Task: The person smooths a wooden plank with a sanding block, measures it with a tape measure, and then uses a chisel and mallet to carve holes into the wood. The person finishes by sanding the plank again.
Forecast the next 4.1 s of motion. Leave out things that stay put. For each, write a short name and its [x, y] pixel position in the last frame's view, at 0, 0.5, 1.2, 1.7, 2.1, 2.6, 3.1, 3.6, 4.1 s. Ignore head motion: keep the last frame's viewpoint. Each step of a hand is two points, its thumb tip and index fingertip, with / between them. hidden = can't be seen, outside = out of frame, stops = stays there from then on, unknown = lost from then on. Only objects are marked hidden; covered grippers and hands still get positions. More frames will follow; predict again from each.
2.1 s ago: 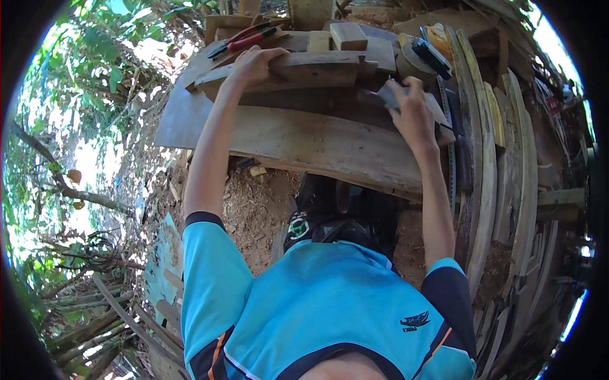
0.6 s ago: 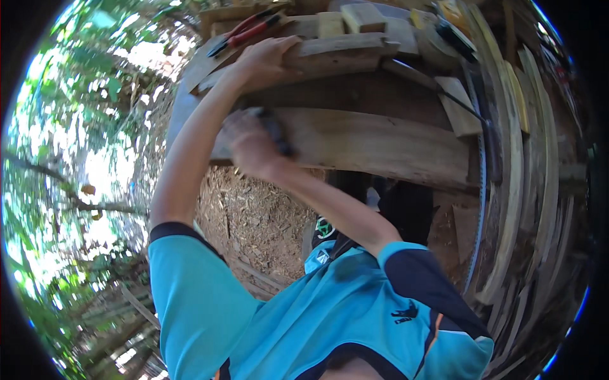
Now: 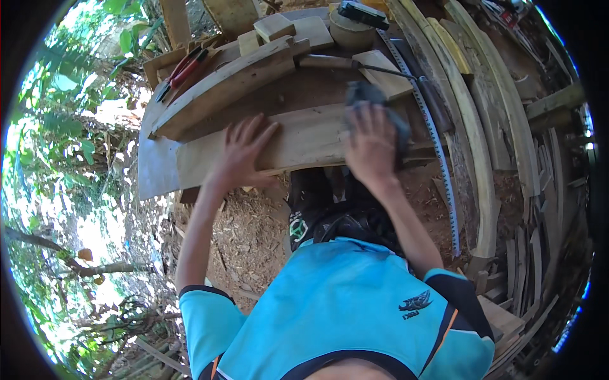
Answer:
grey cloth rag: [375, 112] [392, 182] [288, 215] [400, 132] [307, 122] [260, 132] [339, 125] [198, 159] [319, 126]
long plain wooden plank: [295, 138] [295, 138] [292, 102] [293, 140] [289, 135] stops
left hand: [268, 161]/[267, 111] [271, 168]/[275, 120] [264, 117]/[259, 106] [289, 177]/[286, 141] [288, 170]/[263, 124] [238, 142]/[243, 120] [349, 153]/[340, 120] [218, 158]/[202, 139] [337, 152]/[328, 121]
right hand: [343, 134]/[344, 111] [393, 183]/[392, 177] [276, 201]/[277, 191] [398, 132]/[400, 109] [306, 162]/[297, 139] [251, 190]/[242, 157] [379, 136]/[383, 113] [378, 135]/[381, 114] [384, 135]/[385, 115]

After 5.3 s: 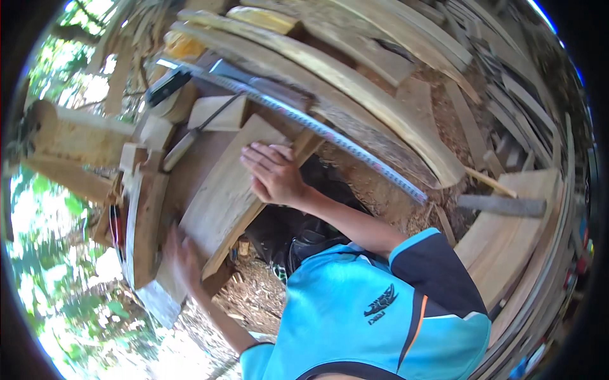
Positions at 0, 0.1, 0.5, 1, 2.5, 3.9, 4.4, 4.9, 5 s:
grey cloth rag: [206, 183] [204, 183] [291, 90] [264, 34] stops
wooden plank with holes: [146, 223] [146, 223] [146, 223] [140, 220] [229, 199] [241, 187] stops
round sanding disc: hidden hidden hidden hidden [151, 210] [224, 178] hidden hidden hidden
left hand: [189, 238]/[175, 224] [217, 206]/[205, 185] [199, 216]/[164, 191] [146, 236]/[124, 227] [153, 212]/[147, 211] [246, 156]/[219, 145] [217, 168]/[199, 155] [195, 221]/[175, 213] [209, 182]/[187, 172]
right hand: [253, 180]/[244, 156] [253, 194]/[238, 162] [279, 112]/[277, 82] [261, 173]/[247, 150] [232, 160]/[228, 144] [248, 126]/[235, 127] [247, 134]/[234, 134] [253, 134]/[239, 133] [250, 136]/[234, 132]

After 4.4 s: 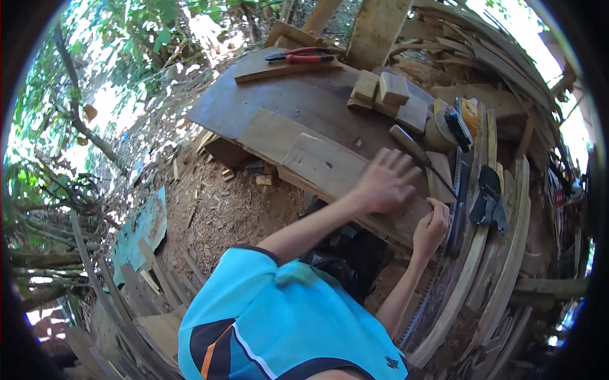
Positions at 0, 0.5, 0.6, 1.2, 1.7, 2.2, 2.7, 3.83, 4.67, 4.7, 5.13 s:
wooden plank with holes: [347, 179] [347, 179] [347, 179] [347, 179] [347, 179] [347, 179] [347, 179] [324, 193] [314, 215] [315, 215] [314, 228]
round sanding disc: hidden hidden hidden [317, 146] [361, 179] [370, 214] [408, 206] [390, 222] [407, 221] [410, 220] [417, 226]
left hand: [409, 190]/[415, 169] [358, 165]/[359, 141] [397, 182]/[401, 157] [295, 146]/[304, 126] [295, 145]/[309, 129] [295, 144]/[308, 128] [294, 143]/[306, 126] [272, 216]/[263, 174] [276, 274]/[275, 262] [276, 277]/[274, 265] [270, 305]/[270, 297]
right hand: [435, 213]/[433, 202] [434, 219]/[434, 206] [433, 217]/[436, 202] [307, 165]/[329, 140] [348, 194]/[381, 172] [382, 229]/[382, 203] [391, 211]/[410, 197] [388, 236]/[393, 212] [422, 235]/[428, 218] [420, 237]/[426, 219] [417, 240]/[421, 225]

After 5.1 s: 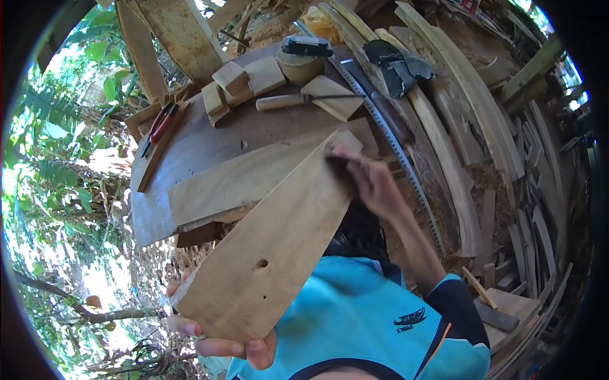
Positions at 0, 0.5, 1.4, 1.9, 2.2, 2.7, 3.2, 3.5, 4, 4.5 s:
wooden plank with holes: [276, 237] [257, 226] [249, 214] [249, 217] [260, 214] [269, 213] [261, 224] [265, 220] [254, 219] [255, 222]
round sanding disc: [338, 158] [336, 150] [318, 169] [340, 142] [320, 153] [338, 143] [331, 153] [340, 144] [326, 153] [333, 154]
left hand: [245, 343]/[230, 340] [222, 324]/[203, 323] [202, 309]/[186, 298] [204, 310]/[186, 302] [198, 312]/[182, 300] [204, 313]/[185, 302] [211, 317]/[189, 304] [211, 315]/[191, 300] [207, 318]/[192, 306] [208, 324]/[190, 313]
right hand: [350, 168]/[340, 154] [343, 170]/[329, 155] [339, 169]/[326, 155] [347, 155]/[333, 140] [347, 157]/[331, 141] [347, 149]/[336, 134] [343, 158]/[329, 145] [342, 157]/[329, 143] [340, 164]/[326, 153] [342, 160]/[326, 149]

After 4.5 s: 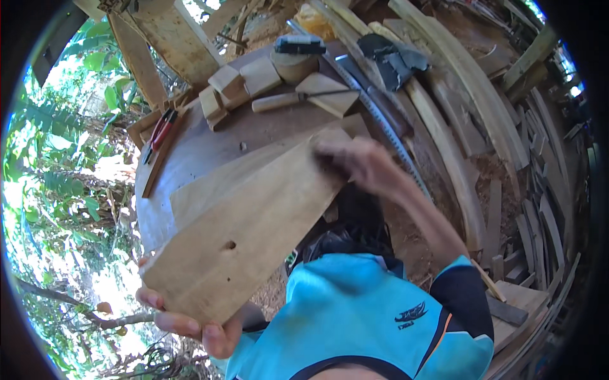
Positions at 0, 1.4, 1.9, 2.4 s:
wooden plank with holes: [247, 228] [272, 172] [267, 176] [267, 176]
round sanding disc: [329, 154] [348, 123] [350, 124] [344, 127]
left hand: [206, 327]/[188, 317] [186, 214]/[188, 209] [310, 166]/[297, 144] [316, 164]/[307, 144]
right hand: [339, 160]/[322, 149] [360, 111]/[348, 115] [366, 108]/[354, 117] [357, 115]/[351, 124]

